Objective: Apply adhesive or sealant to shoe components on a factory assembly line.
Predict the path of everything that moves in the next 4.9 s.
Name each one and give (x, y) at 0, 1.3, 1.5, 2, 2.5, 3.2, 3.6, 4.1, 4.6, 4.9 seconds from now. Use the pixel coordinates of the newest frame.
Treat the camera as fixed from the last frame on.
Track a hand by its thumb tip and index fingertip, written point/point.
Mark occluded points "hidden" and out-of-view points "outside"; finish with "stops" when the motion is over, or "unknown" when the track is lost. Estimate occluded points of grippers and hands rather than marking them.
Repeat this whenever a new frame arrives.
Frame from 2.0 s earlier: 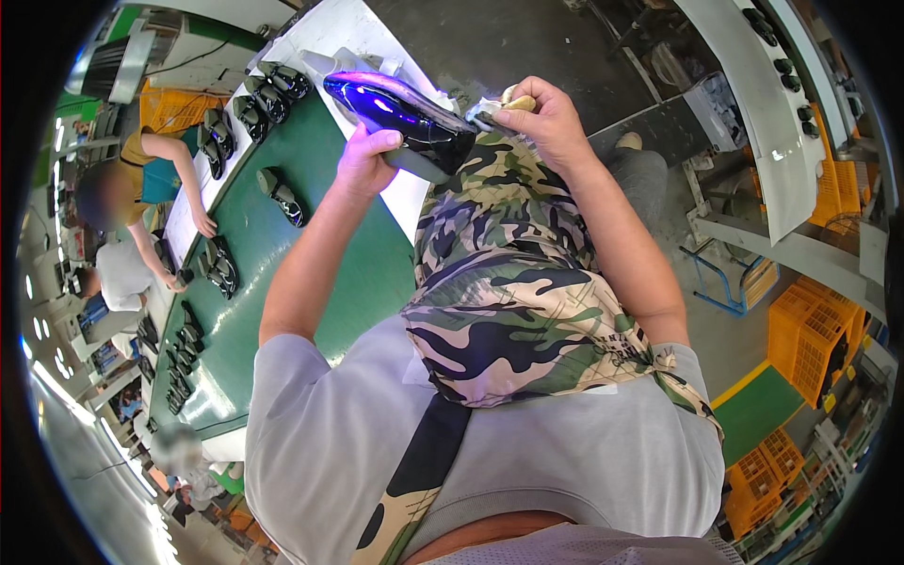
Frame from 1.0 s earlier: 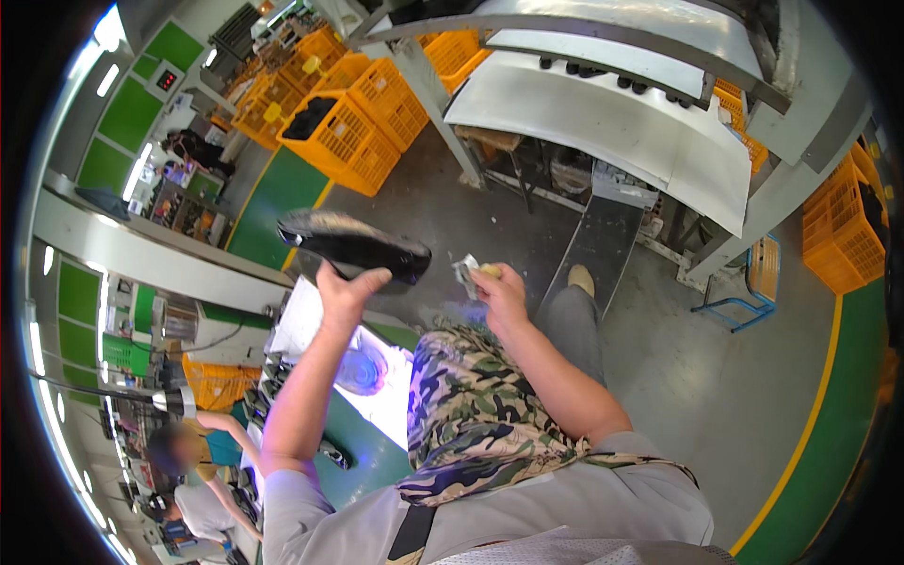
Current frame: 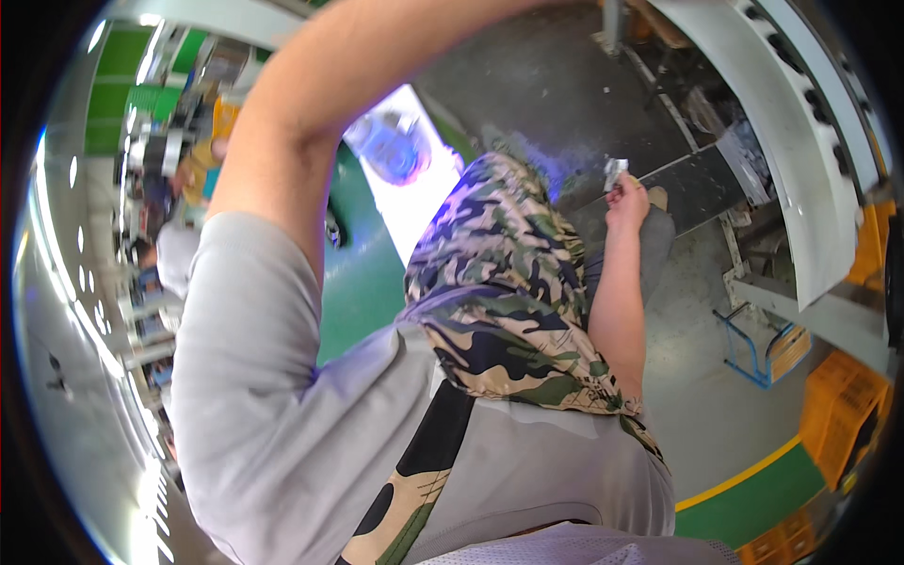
glossy black shoe on a green last: (333, 227) (336, 208) (345, 232) (363, 261) (363, 259) (325, 224) (327, 224) (345, 201) (351, 219) (350, 225)
small cloth-wrapped applicator brush: (617, 175) (424, 154) (412, 153) (416, 157) (436, 150) (368, 142) (361, 152) (336, 158) (343, 139) (347, 147)
left hand: outside (338, 206)/(332, 203) (356, 235)/(361, 224) (381, 262)/(355, 252) (370, 264)/(376, 265) (349, 209)/(323, 187) (352, 209)/(325, 183) (367, 213)/(348, 182) (366, 251)/(371, 215) (359, 248)/(373, 217)
right hand: (622, 171)/(624, 176) (426, 152)/(429, 144) (414, 151)/(416, 149) (419, 153)/(419, 152) (434, 148)/(440, 144) (371, 141)/(376, 132) (363, 154)/(366, 145) (338, 164)/(340, 152) (350, 140)/(352, 131) (352, 144)/(358, 137)

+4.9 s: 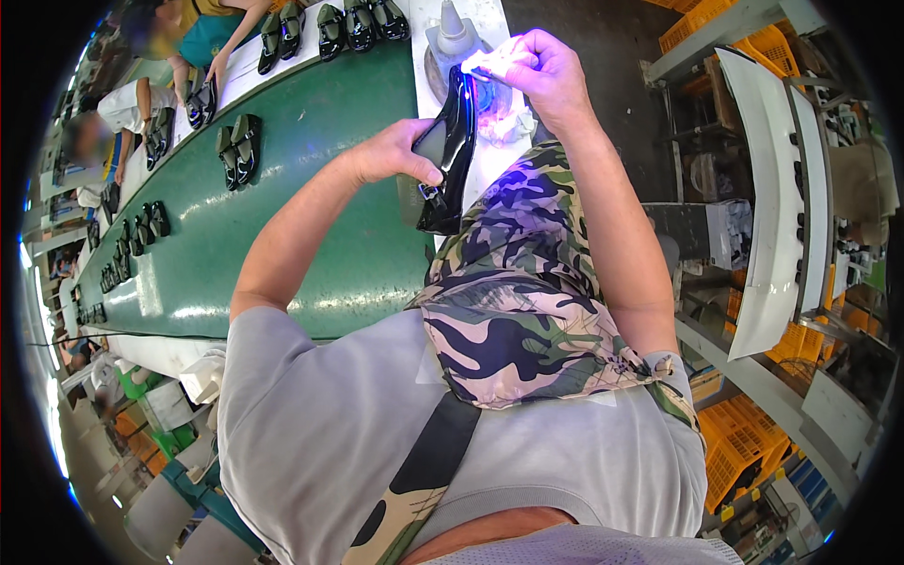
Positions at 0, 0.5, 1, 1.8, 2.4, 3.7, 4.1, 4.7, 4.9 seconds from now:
glossy black shoe on a green last: (448, 151) (441, 135) (440, 127) (457, 89) (675, 40) hidden hidden hidden hidden
small cloth-wrapped applicator brush: (492, 65) (475, 113) (501, 141) (554, 121) (675, 169) (655, 203) (653, 204) (658, 212) (659, 211)
left hand: (439, 180)/(454, 148) (432, 136)/(451, 129) (430, 123)/(449, 116) (447, 99)/(454, 70) (676, 68)/(673, 19) unknown
right hand: (501, 66)/(514, 64) (478, 115)/(497, 109) (507, 149)/(523, 140) (551, 123)/(564, 122) (682, 178)/(678, 178) (662, 206)/(662, 206) (663, 206)/(661, 203) (665, 216)/(665, 213) (666, 216)/(666, 212)

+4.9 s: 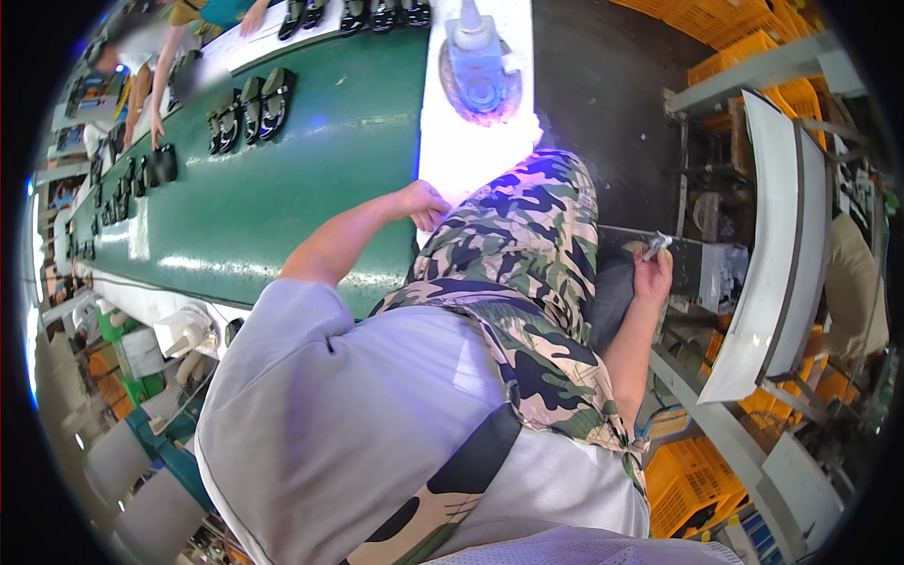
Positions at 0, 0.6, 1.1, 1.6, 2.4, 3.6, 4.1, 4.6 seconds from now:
glossy black shoe on a green last: (275, 103) (275, 103) (275, 103) (275, 103) (288, 85) (358, 145) (482, 150) (491, 161)
small cloth-wrapped applicator brush: (657, 246) (658, 249) (659, 248) (658, 248) (676, 253) (636, 174) (569, 110) (551, 119)
left hand: (448, 208)/(442, 216) (450, 210)/(444, 217) (452, 209)/(446, 216) (432, 190)/(434, 195) (317, 93)/(292, 89) (368, 145)/(373, 142) (496, 146)/(506, 105) (496, 152)/(505, 107)
right hand: (663, 252)/(664, 248) (665, 255)/(666, 251) (666, 253)/(666, 250) (665, 251)/(664, 249) (684, 254)/(684, 253) (643, 172)/(647, 176) (571, 110)/(584, 110) (549, 117)/(563, 117)

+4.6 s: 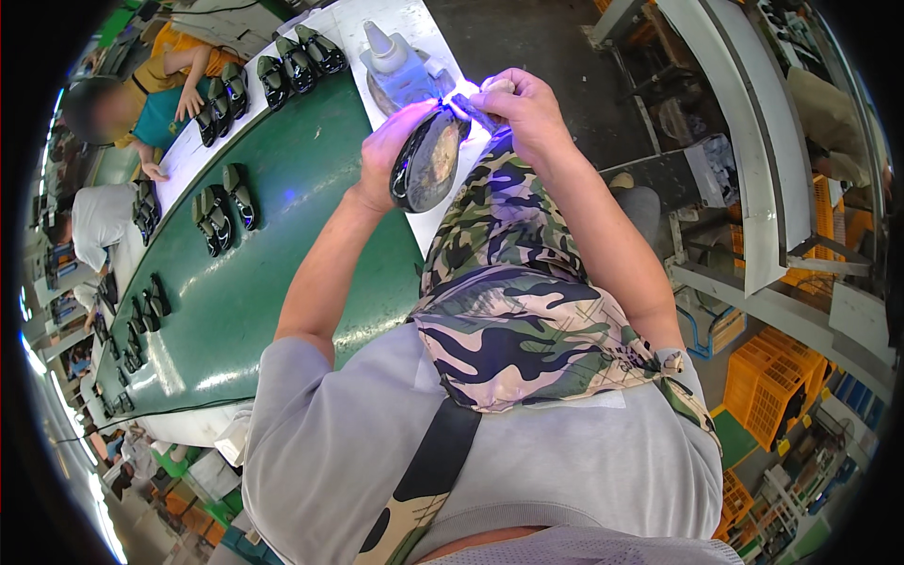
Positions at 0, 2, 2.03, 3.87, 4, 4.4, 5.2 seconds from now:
glossy black shoe on a green last: (428, 158) (450, 126) (451, 123) (762, 44) (764, 45) (770, 45) (781, 47)
small cloth-wrapped applicator brush: (476, 99) (536, 135) (537, 132) (632, 156) (636, 150) (630, 154) (491, 111)
left hand: (443, 151)/(431, 108) (439, 136)/(452, 103) (438, 134)/(452, 101) (788, 65)/(785, 46) (768, 39)/(763, 19) (463, 111)/(457, 88) (293, 184)/(266, 190)
right hand: (473, 98)/(485, 91) (539, 141)/(554, 139) (540, 138)/(555, 136) (640, 158)/(637, 163) (643, 155)/(642, 159) (640, 159)/(635, 153) (500, 103)/(507, 100)

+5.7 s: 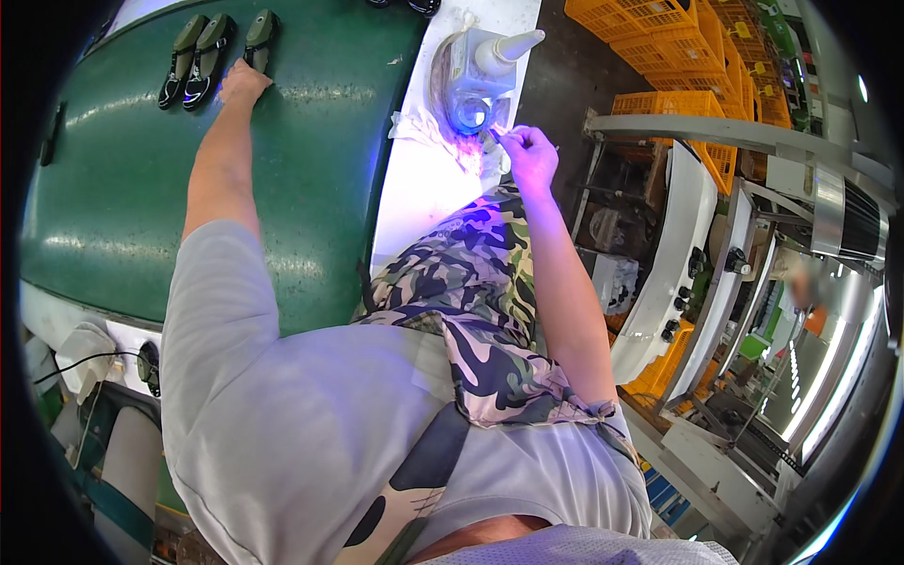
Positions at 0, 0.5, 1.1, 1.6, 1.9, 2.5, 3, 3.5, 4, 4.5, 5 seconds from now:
glossy black shoe on a green last: (256, 49) (304, 189) (294, 218) (332, 206) (426, 166) (614, 306) (598, 296) (562, 246) (557, 274) (554, 280) (538, 249)
small cloth-wrapped applicator brush: (493, 138) (476, 116) (475, 114) (478, 124) (497, 129) (529, 115) (523, 145) (546, 147) (548, 132) (506, 154) (484, 187)
left hand: (268, 79)/(242, 65) (261, 179)/(287, 162) (290, 208)/(256, 205) (300, 189)/(309, 183) (350, 145)/(358, 113) (448, 157)/(473, 127) (454, 152)/(486, 123) (425, 189)/(445, 144) (425, 221)/(437, 176) (432, 197)/(437, 175) (426, 151)/(431, 153)
right hand: (507, 137)/(514, 140) (482, 120)/(485, 117) (479, 121)/(484, 120) (479, 122)/(487, 127) (505, 124)/(510, 127) (533, 118)/(548, 125) (526, 150)/(535, 142) (550, 148)/(561, 146) (549, 140)/(563, 133) (514, 155)/(527, 157) (487, 195)/(507, 191)

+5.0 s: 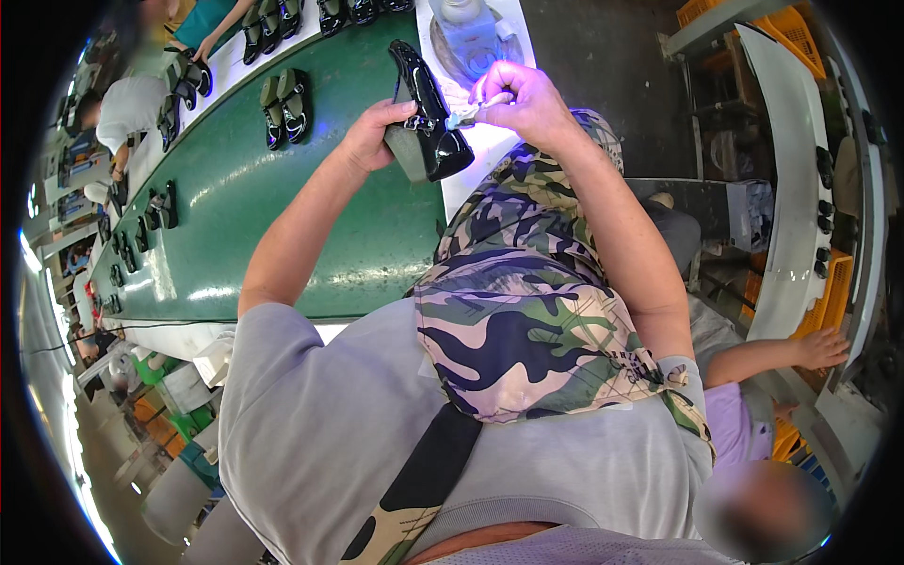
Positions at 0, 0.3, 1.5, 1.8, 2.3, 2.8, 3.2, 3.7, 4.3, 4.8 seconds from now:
glossy black shoe on a green last: (427, 116) (421, 110) (446, 51) (501, 43) hidden hidden hidden hidden hidden hidden
glossy black shoe on a green last: (295, 105) (295, 105) (295, 105) (295, 105) (295, 105) (295, 105) (295, 105) (295, 105) (337, 118) (343, 182)
small cloth-wrapped applicator brush: (473, 110) (490, 121) (587, 90) (652, 119) (658, 166) (666, 167) (675, 170) (685, 132) (688, 143) (658, 112)
left hand: (414, 105)/(433, 106) (404, 99)/(423, 97) (451, 80)/(447, 41) (506, 67)/(502, 19) unknown
right hand: (482, 116)/(498, 105) (498, 125)/(512, 115) (591, 94)/(602, 94) (661, 129)/(663, 130) (663, 169)/(663, 172) (670, 167)/(672, 171) (685, 174)/(681, 172) (697, 132)/(689, 125) (701, 144)/(693, 137) (671, 112)/(663, 106)

